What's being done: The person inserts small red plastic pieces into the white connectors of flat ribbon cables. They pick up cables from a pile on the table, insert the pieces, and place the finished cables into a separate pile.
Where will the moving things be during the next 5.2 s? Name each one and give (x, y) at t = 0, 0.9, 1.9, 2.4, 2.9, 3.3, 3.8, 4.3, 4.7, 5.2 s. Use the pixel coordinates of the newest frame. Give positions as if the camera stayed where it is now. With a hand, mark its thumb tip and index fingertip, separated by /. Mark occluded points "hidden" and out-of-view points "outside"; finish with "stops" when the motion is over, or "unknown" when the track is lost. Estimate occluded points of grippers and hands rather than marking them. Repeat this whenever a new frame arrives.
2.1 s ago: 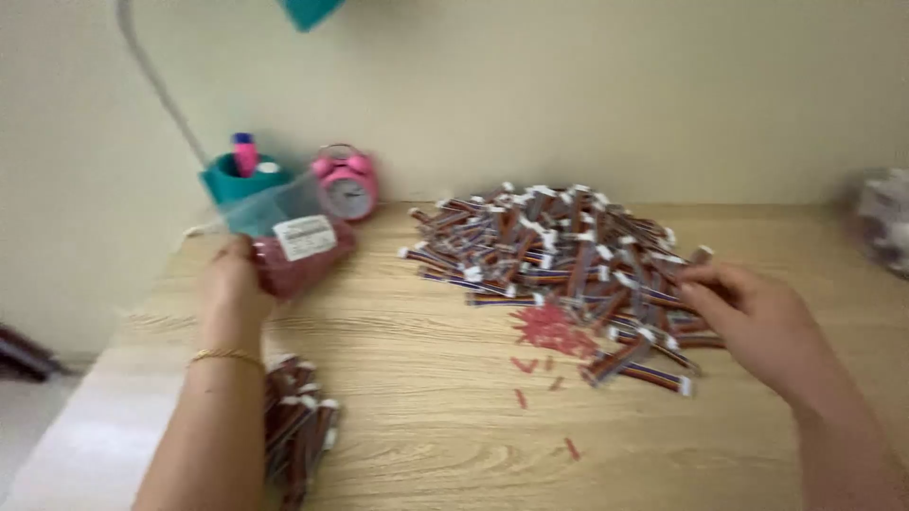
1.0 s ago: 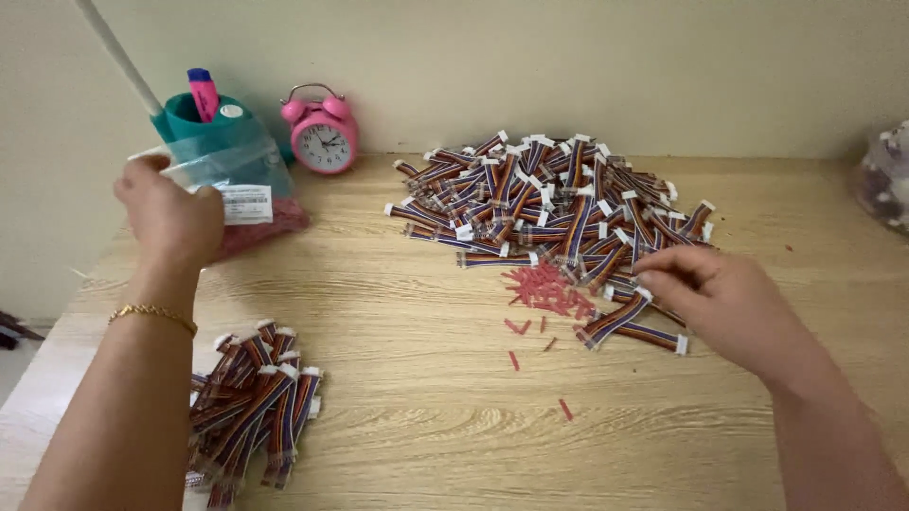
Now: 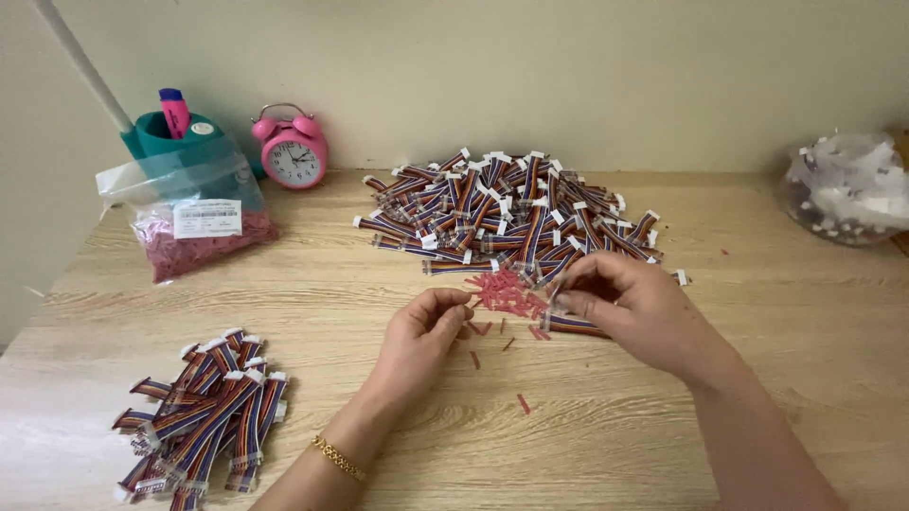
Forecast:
striped ribbon cable with white connector: (567, 277) (441, 249) (499, 309) (508, 306) (512, 316) (472, 276) (458, 270) (465, 274) (488, 286) (497, 315)
heap of small red plastic pieces: (507, 294) (486, 287) (475, 328) stops
left hand: (462, 313)/(471, 298) (432, 288)/(434, 282) (453, 308)/(462, 289) (456, 307)/(463, 289) (469, 317)/(473, 301) (434, 291)/(437, 277) (417, 285)/(422, 269) (423, 287)/(427, 271) (441, 292)/(448, 280) (474, 312)/(479, 299)
right hand: (562, 298)/(556, 287) (457, 350)/(486, 299) (537, 294)/(544, 260) (519, 321)/(516, 309) (521, 318)/(515, 314) (539, 301)/(533, 282) (467, 367)/(478, 353) (476, 357)/(479, 358) (501, 339)/(487, 331) (502, 339)/(493, 331)

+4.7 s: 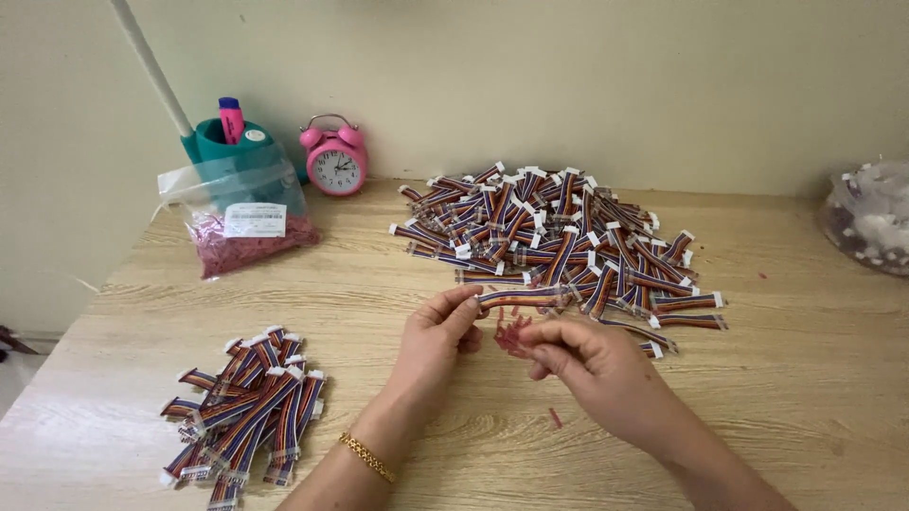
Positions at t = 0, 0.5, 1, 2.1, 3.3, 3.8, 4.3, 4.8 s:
striped ribbon cable with white connector: (523, 298) (534, 327) (548, 341) (551, 343) (554, 371) (557, 368) (535, 357) (532, 362)
small red plastic strip: (523, 345) (529, 339) (535, 340) (531, 335) (537, 337) (544, 336) hidden hidden
left hand: (476, 302)/(483, 290) (510, 323)/(514, 311) (525, 341)/(522, 319) (524, 336)/(526, 349) (540, 350)/(540, 359) (544, 351)/(547, 357) (529, 332)/(536, 356) (527, 337)/(526, 349)
right hand: (537, 351)/(522, 342) (542, 350)/(533, 342) (536, 352)/(544, 282) (533, 356)/(536, 308) (540, 348)/(540, 342) (552, 337)/(550, 350) (539, 343)/(539, 335) (531, 363)/(532, 341)

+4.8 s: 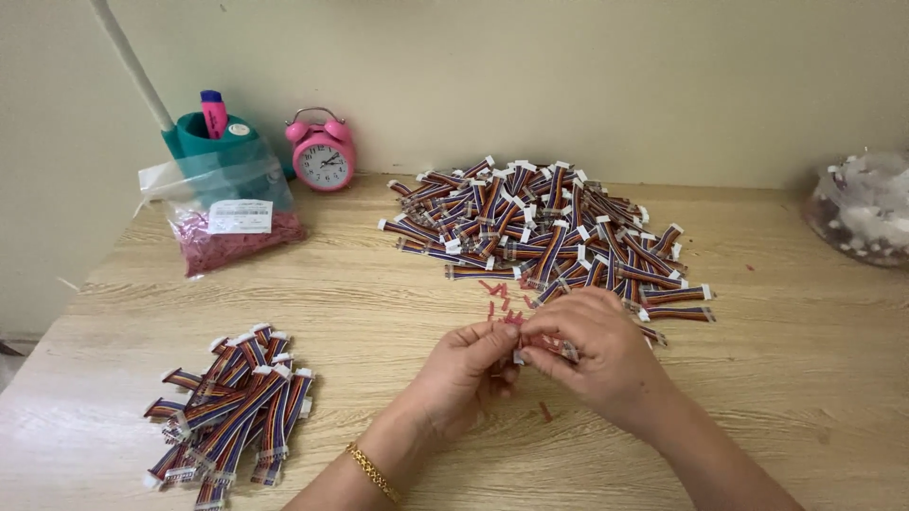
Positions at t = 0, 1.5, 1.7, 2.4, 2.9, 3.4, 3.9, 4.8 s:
striped ribbon cable with white connector: (523, 355) (544, 343) (545, 345) (543, 348) (542, 349) (537, 348) (548, 343) (516, 302)
left hand: (518, 331)/(516, 342) (515, 341)/(517, 328) (518, 345)/(519, 328) (515, 344)/(515, 327) (515, 344)/(510, 321) (512, 342)/(511, 324) (516, 337)/(514, 322) (465, 305)/(469, 293)
right hand: (521, 356)/(522, 335) (532, 351)/(529, 330) (533, 348)/(531, 331) (530, 353)/(528, 336) (533, 356)/(526, 338) (522, 353)/(521, 336) (540, 343)/(525, 329) (609, 360)/(608, 339)

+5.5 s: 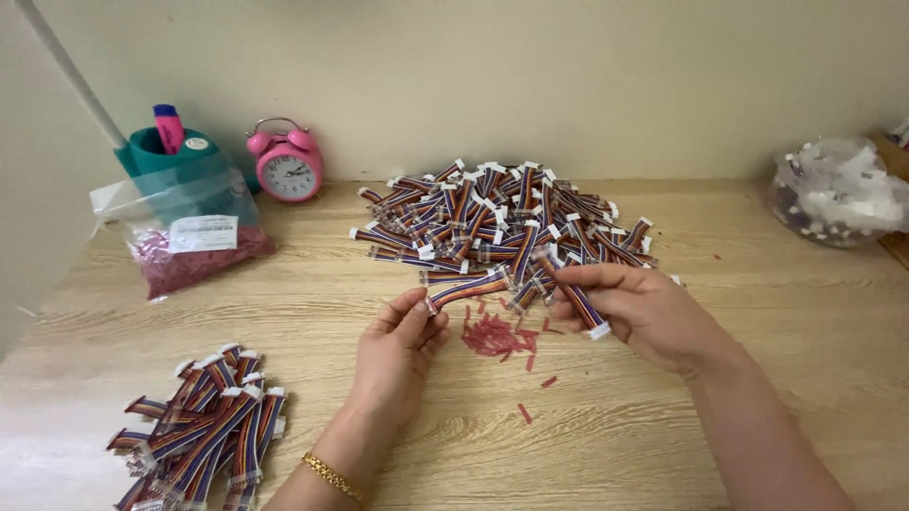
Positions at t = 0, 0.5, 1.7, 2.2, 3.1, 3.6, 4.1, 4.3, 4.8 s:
striped ribbon cable with white connector: (467, 290) (491, 300) (504, 345) (504, 347) (255, 351) (227, 399) stops
striped ribbon cable with white connector: (575, 295) (574, 288) hidden hidden (586, 302) (592, 302) (593, 301) (600, 298) (541, 335)
striped ribbon cable with white connector: (590, 310) (590, 310) (590, 310) (590, 310) (590, 310) hidden hidden hidden (512, 363)
left hand: (424, 307)/(425, 295) (442, 310)/(442, 294) (494, 344)/(501, 331) (496, 347)/(503, 334) (270, 289)/(297, 293) (276, 339)/(269, 323) (446, 356)/(447, 347) (506, 379)/(517, 353) (486, 331)/(493, 316)
right hand: (583, 306)/(558, 279) (578, 320)/(559, 307) (519, 349)/(521, 354) (514, 352)/(525, 361) (564, 316)/(582, 325) (586, 323)/(596, 318) (593, 317)/(605, 321) (597, 311)/(610, 314) (515, 354)/(502, 350)

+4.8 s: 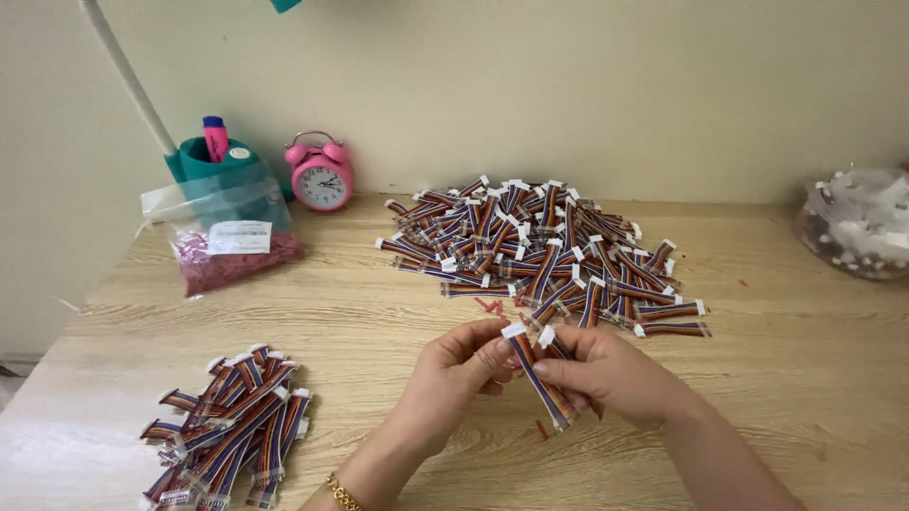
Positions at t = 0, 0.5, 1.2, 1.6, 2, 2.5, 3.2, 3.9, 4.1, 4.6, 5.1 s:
striped ribbon cable with white connector: (561, 352) (557, 352) (562, 366) (561, 350) (549, 408) (539, 387) (567, 343) (561, 341) (564, 341) (557, 352) (551, 364)
striped ribbon cable with white connector: (538, 375) (545, 384) (528, 371) (532, 351) (485, 322) (483, 330) (506, 346) (512, 354) (512, 356) (515, 354) (505, 359)
left hand: (507, 345)/(513, 331) (507, 355)/(515, 350) (523, 365)/(524, 365) (502, 342)/(502, 360) (449, 317)/(447, 305) (447, 316)/(447, 313) (488, 347)/(505, 338) (514, 353)/(517, 354) (512, 352)/(518, 352) (511, 352)/(520, 346) (514, 357)/(517, 360)
right hand: (534, 370)/(521, 365) (539, 360)/(519, 370) (527, 389)/(542, 393) (534, 365)/(542, 372) (539, 442)/(563, 425) (528, 407)/(539, 416) (535, 363)/(529, 356) (531, 365)/(521, 352) (531, 364)/(524, 349) (527, 367)/(521, 352) (522, 372)/(506, 344)

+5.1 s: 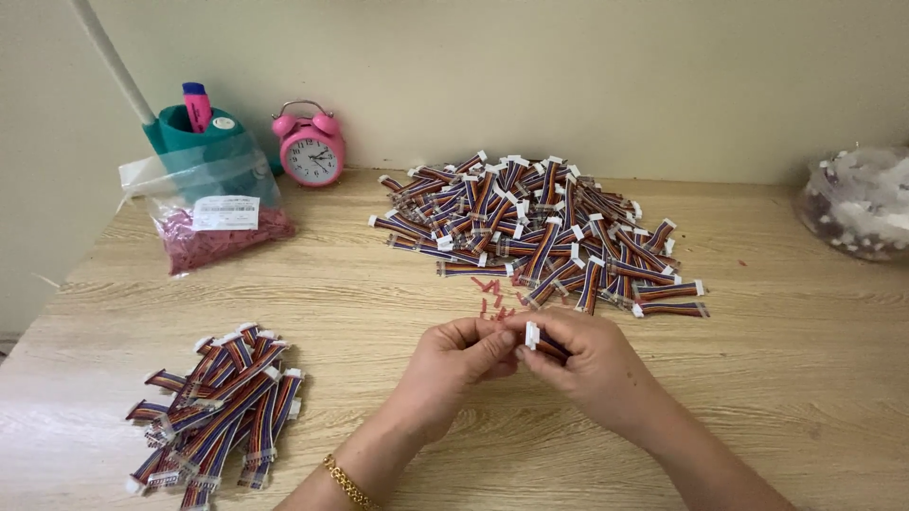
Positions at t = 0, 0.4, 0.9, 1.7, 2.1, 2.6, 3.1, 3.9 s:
striped ribbon cable with white connector: (550, 345) (559, 338) (548, 339) (545, 347) (546, 348) (548, 342) (580, 331) (660, 309)
striped ribbon cable with white connector: (508, 341) (509, 332) (513, 338) (513, 344) (514, 347) (511, 340) (520, 338) (516, 321)
small red plastic strip: (522, 334) (523, 331) (521, 336) (516, 343) (516, 342) (517, 340) (542, 330) (600, 296)
left hand: (512, 338)/(514, 340) (495, 326)/(498, 309) (502, 334)/(489, 314) (503, 335)/(488, 322) (502, 337)/(488, 320) (494, 331)/(487, 318) (488, 331)/(484, 314) (461, 314)/(471, 301)
right hand: (520, 353)/(504, 325) (524, 345)/(514, 318) (527, 352)/(517, 325) (521, 360)/(515, 326) (515, 362)/(507, 328) (526, 354)/(517, 325) (534, 339)/(531, 326) (602, 319)/(598, 302)

